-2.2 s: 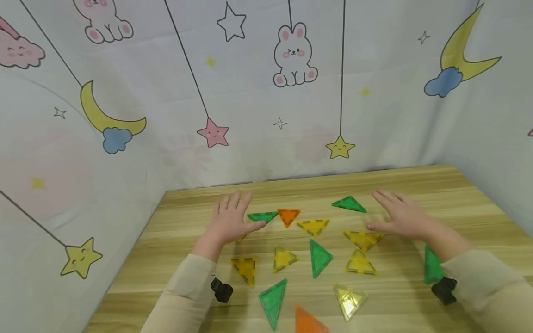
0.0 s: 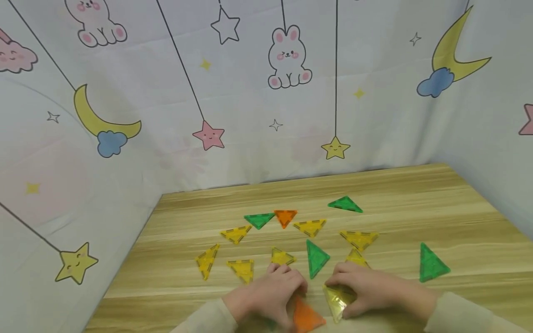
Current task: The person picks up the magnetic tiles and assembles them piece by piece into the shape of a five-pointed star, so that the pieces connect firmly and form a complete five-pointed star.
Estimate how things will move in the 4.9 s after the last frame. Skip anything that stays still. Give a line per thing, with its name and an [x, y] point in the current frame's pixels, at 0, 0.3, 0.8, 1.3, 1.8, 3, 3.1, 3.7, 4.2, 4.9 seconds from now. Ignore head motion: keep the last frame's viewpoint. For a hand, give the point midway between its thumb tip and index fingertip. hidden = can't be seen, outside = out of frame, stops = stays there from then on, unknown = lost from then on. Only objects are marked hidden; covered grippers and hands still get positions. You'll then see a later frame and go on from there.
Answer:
orange triangle tile: [306, 316] [306, 311] [311, 308] [310, 303] [308, 307] [309, 306] [309, 308] [307, 311] stops
yellow equilateral triangle tile: [338, 302] [332, 301] [325, 300] [330, 304] [327, 305] [322, 295] [320, 294] [316, 293] stops
yellow equilateral triangle tile: [356, 259] [356, 259] [356, 259] [355, 265] [359, 274] [343, 298] [341, 296] [334, 296] stops
left hand: [298, 307] [297, 299] [300, 297] [310, 299] stops
right hand: [327, 296] [321, 296] [319, 296] [342, 267] [348, 274] [333, 295] [331, 293] [326, 292] [325, 291] [322, 246]

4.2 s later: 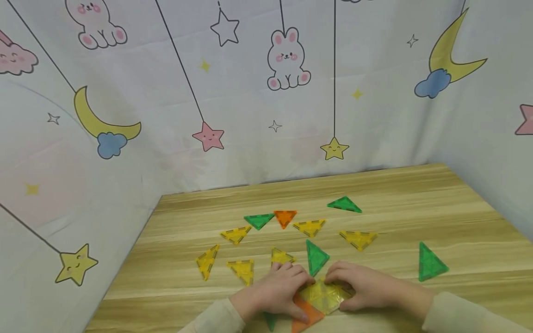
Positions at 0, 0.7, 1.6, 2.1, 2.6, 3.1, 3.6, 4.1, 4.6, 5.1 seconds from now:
yellow equilateral triangle tile: [281, 256] [281, 256] [281, 256] [282, 260] [283, 258] [283, 253] [286, 250] [306, 253] [332, 268] [357, 295]
left hand: [308, 298] [308, 297] [276, 267] [270, 261] [270, 259] [274, 253] [277, 246] [296, 249] [313, 276] [314, 290]
right hand: [325, 291] [322, 246] [311, 243] [290, 250] [286, 257] [285, 252] [286, 249] [296, 247] [322, 261] [344, 288]

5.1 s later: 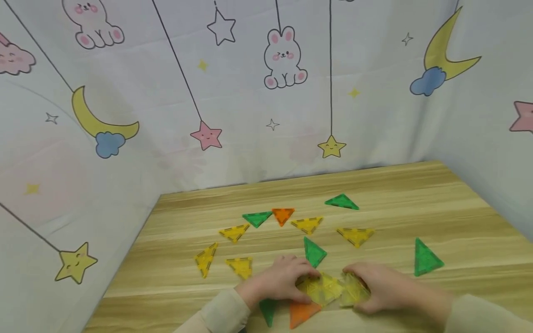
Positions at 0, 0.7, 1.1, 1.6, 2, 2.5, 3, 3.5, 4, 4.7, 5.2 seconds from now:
orange triangle tile: [301, 312] [302, 310] [303, 308] [303, 308] [302, 307] [308, 294] [311, 285] stops
yellow equilateral triangle tile: [313, 290] [313, 285] [310, 287] [310, 287] [311, 286] [317, 277] [323, 270] stops
yellow equilateral triangle tile: [331, 289] [330, 286] [330, 285] [330, 285] [330, 285] [334, 280] [342, 278] stops
yellow equilateral triangle tile: [353, 290] [347, 302] [346, 302] [346, 301] [345, 301] [349, 296] [356, 298] stops
green right triangle tile: [313, 253] [314, 251] [307, 251] [279, 243] [273, 241] stops
left hand: [312, 286] [310, 278] [299, 262] [274, 254] [263, 251] [247, 262] [229, 266] [228, 264] [254, 236] [277, 213] [281, 216]
right hand: [341, 284] [339, 294] [337, 293] [338, 294] [331, 293] [327, 288] [334, 277] stops

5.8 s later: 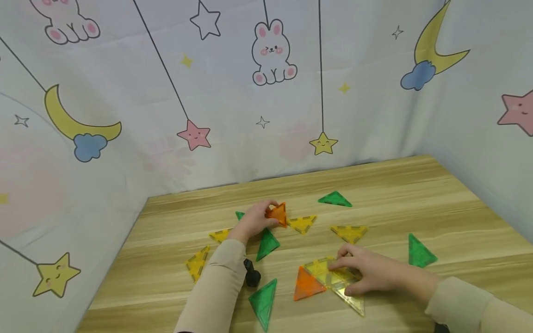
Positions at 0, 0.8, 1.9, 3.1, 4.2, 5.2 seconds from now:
orange triangle tile: [306, 286] [306, 285] [304, 260] [302, 262] [300, 271] [300, 271]
yellow equilateral triangle tile: [318, 270] [318, 270] [317, 252] [316, 253] [315, 260] [315, 260]
yellow equilateral triangle tile: [338, 277] [337, 276] [332, 260] [334, 261] [333, 266] [333, 266]
yellow equilateral triangle tile: [353, 299] [352, 298] [342, 282] [340, 280] [344, 288] [344, 288]
orange triangle tile: [278, 215] [288, 247] [294, 279] [301, 283] [301, 294] [301, 294]
left hand: [275, 212] [282, 238] [290, 266] [292, 271] [273, 241] [289, 231]
right hand: [329, 277] [329, 276] [317, 259] [329, 265] [350, 238] [340, 233]

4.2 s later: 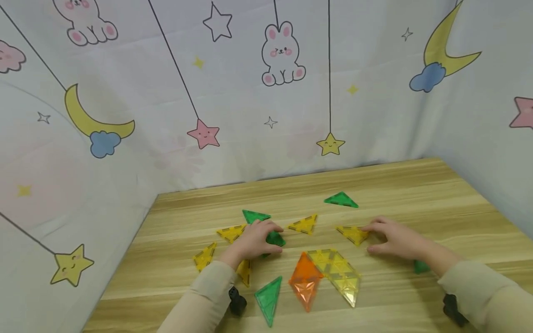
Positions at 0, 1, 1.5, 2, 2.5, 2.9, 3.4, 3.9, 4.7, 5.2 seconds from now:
yellow right triangle tile: [354, 234] [346, 232] [342, 229] [340, 228] [334, 227] [322, 230] [318, 230] [318, 229] [322, 227] hidden
green right triangle tile: [341, 200] [341, 200] [341, 200] [341, 200] [341, 200] [341, 200] [338, 198] [345, 211] [347, 227] [346, 227]
green right triangle tile: [421, 266] [421, 266] [421, 266] [421, 266] [421, 266] [421, 266] [421, 266] [421, 266] [421, 266] [429, 258]
left hand: [279, 239] [295, 230] [297, 224] [297, 226] [293, 226] [297, 223] [303, 228] [304, 227] [329, 229] [335, 231]
right hand: [356, 238] [346, 233] [342, 226] [339, 224] [332, 221] [316, 220] [325, 210] [345, 213] [352, 223] [401, 237]

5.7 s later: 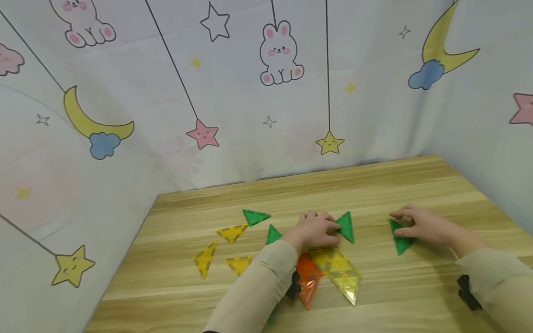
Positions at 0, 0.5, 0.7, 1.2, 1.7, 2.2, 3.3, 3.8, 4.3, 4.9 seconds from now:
yellow right triangle tile: hidden hidden hidden hidden [310, 226] [311, 222] [313, 210] stops
yellow right triangle tile: hidden hidden hidden hidden [319, 226] [319, 217] [323, 209] stops
green right triangle tile: [346, 226] [346, 226] [346, 226] [344, 225] [349, 221] [354, 218] stops
green right triangle tile: [401, 238] [381, 229] [368, 225] [357, 223] [361, 222] [365, 229] [373, 221] stops
green right triangle tile: [255, 216] [255, 216] [255, 216] [255, 216] [255, 216] [255, 216] [258, 217] [264, 223] [270, 230] [272, 231]
left hand: [336, 232] [336, 232] [336, 233] [333, 228] [307, 227] [299, 222] [255, 221] [260, 228] [264, 234] [268, 231]
right hand: [385, 224] [369, 223] [357, 220] [343, 221] [345, 223] [339, 217] [281, 234] [286, 235] [286, 233] [283, 232]

